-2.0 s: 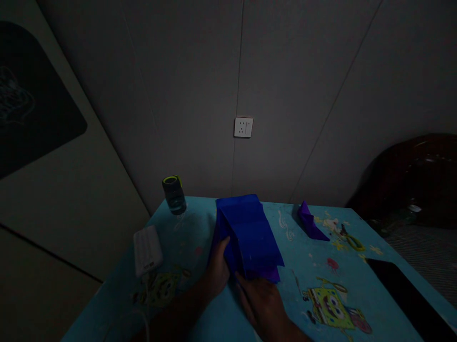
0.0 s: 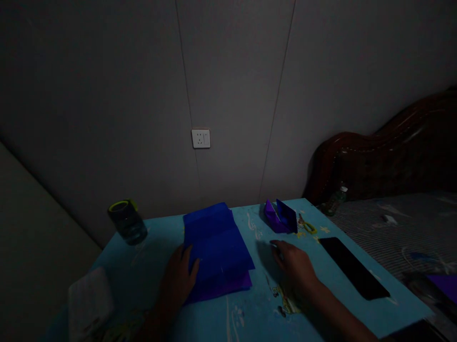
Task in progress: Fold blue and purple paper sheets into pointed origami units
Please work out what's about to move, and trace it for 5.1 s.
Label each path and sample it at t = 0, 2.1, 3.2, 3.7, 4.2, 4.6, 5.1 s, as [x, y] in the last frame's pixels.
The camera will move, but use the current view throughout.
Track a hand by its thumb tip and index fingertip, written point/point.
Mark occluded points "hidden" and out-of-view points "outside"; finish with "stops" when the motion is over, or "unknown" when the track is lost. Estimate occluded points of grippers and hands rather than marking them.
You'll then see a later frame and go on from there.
blue paper sheet: [216, 245] [222, 264] [215, 259] [213, 268] stops
right hand: [275, 247]/[271, 241] [247, 240]/[247, 248] [241, 256]/[224, 244] [220, 296]/[216, 260] [224, 268]/[220, 266] [227, 266]/[226, 259] [229, 266]/[224, 260]

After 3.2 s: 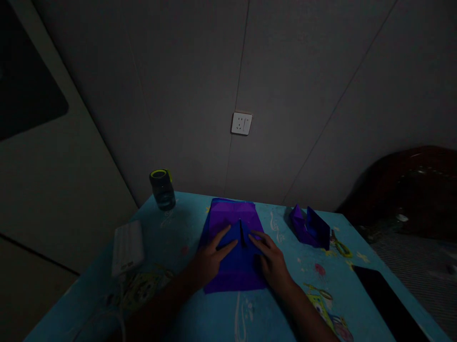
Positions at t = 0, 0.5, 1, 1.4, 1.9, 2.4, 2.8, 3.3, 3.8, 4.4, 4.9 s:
blue paper sheet: [239, 249] [234, 256] [234, 257] [234, 257] [234, 257] [240, 242] [241, 242] [240, 240] [241, 239] [239, 242] [247, 239]
left hand: [217, 253]/[238, 241] [226, 271]/[235, 247] [222, 268]/[233, 258] [219, 256]/[229, 253] [218, 257]/[230, 249] [217, 239]/[221, 229] [217, 239]/[224, 229] [219, 239]/[219, 232] [219, 241]/[219, 239] [214, 236]/[214, 234] [219, 256]/[223, 232]
right hand: [261, 253]/[247, 236] [234, 283]/[234, 248] [242, 259]/[237, 254] [244, 257]/[244, 250] [247, 258]/[242, 251] [266, 242]/[262, 234] [268, 236]/[268, 235] [267, 241]/[266, 237] [270, 240]/[269, 237] [267, 249]/[268, 245] [290, 251]/[277, 231]

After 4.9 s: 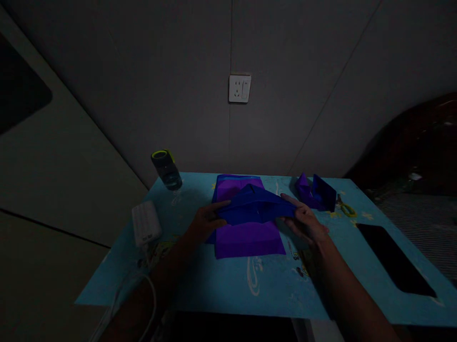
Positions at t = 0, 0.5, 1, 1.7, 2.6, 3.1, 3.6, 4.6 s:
blue paper sheet: [253, 206] [251, 206] [249, 209] [250, 217] [250, 225] [249, 215] [250, 204] [255, 199]
left hand: [227, 222]/[229, 203] [216, 207]/[218, 204] [218, 204]/[215, 216] [225, 220]/[229, 208] [223, 208]/[226, 209] [221, 203]/[220, 227] [219, 201]/[225, 224] [227, 208]/[228, 199]
right hand: [295, 212]/[282, 197] [286, 225]/[271, 202] [276, 208]/[271, 211] [276, 205]/[276, 204] [286, 216]/[272, 211] [278, 209]/[269, 212] [276, 205]/[280, 200] [277, 204]/[275, 203]

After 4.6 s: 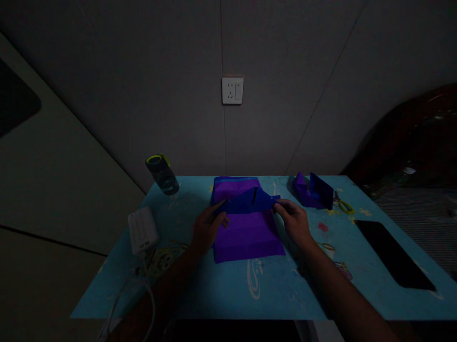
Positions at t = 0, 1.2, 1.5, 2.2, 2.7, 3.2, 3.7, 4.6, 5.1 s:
blue paper sheet: [252, 201] [243, 196] [240, 195] [243, 201] [234, 214] [236, 220] [246, 204] [246, 208] [246, 209]
left hand: [224, 212]/[225, 202] [219, 209]/[216, 197] [220, 214]/[221, 204] [242, 231]/[250, 219] [229, 212]/[226, 205] [232, 214]/[230, 207] [239, 226]/[237, 209] [238, 225]/[237, 213] [235, 223]/[235, 214]
right hand: [275, 205]/[272, 205] [271, 209]/[269, 203] [264, 216]/[260, 211] [252, 216]/[249, 217] [248, 225]/[244, 228] [247, 225]/[255, 234] [258, 213]/[258, 224] [260, 214]/[258, 224] [263, 216]/[264, 196]

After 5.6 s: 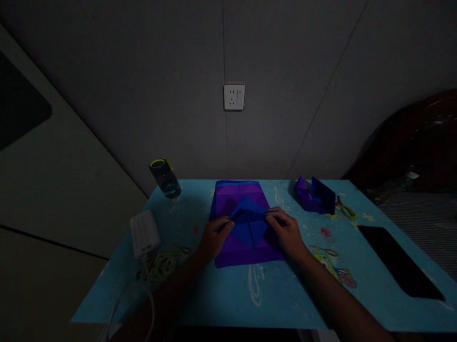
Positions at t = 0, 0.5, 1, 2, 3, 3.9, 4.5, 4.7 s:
blue paper sheet: [248, 221] [248, 223] [244, 222] [249, 219] [250, 234] [248, 230] stops
left hand: [233, 223]/[234, 228] [233, 222]/[232, 211] [227, 217]/[232, 214] [237, 228]/[240, 219] [248, 240]/[244, 231] [242, 233]/[243, 231] stops
right hand: [266, 217]/[264, 220] [267, 215]/[272, 209] [262, 219]/[263, 212] [264, 220]/[262, 212] [254, 222]/[253, 216] [258, 231]/[251, 229] [262, 233]/[248, 214] [260, 237]/[249, 215]

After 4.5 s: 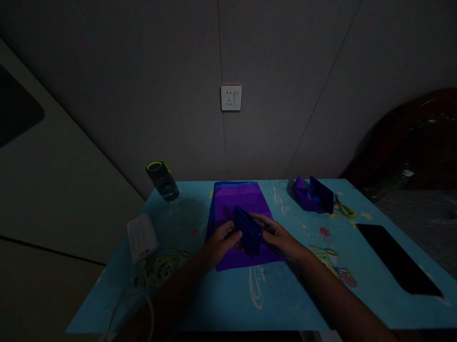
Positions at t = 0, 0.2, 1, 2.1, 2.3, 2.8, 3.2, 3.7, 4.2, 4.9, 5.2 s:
blue paper sheet: [248, 231] [248, 230] [249, 237] [247, 241] [245, 230] [244, 221] [241, 224] [243, 229] [242, 229] [235, 226] [233, 226]
left hand: [243, 232]/[245, 229] [243, 232]/[244, 231] [246, 241]/[244, 235] [239, 232]/[239, 231] [227, 221]/[227, 218] [221, 218]/[219, 218] [231, 224]/[230, 221] [240, 232]/[240, 224] [241, 232]/[240, 240] [233, 225]/[229, 233] [229, 221]/[227, 224]
right hand: [262, 234]/[248, 215] [259, 239]/[248, 216] [252, 234]/[259, 244] [255, 226]/[258, 232] [266, 217]/[264, 219] [270, 214]/[266, 214] [250, 238]/[247, 224] [254, 232]/[250, 224] [252, 232]/[252, 238] [251, 237]/[247, 247] [253, 242]/[247, 255]

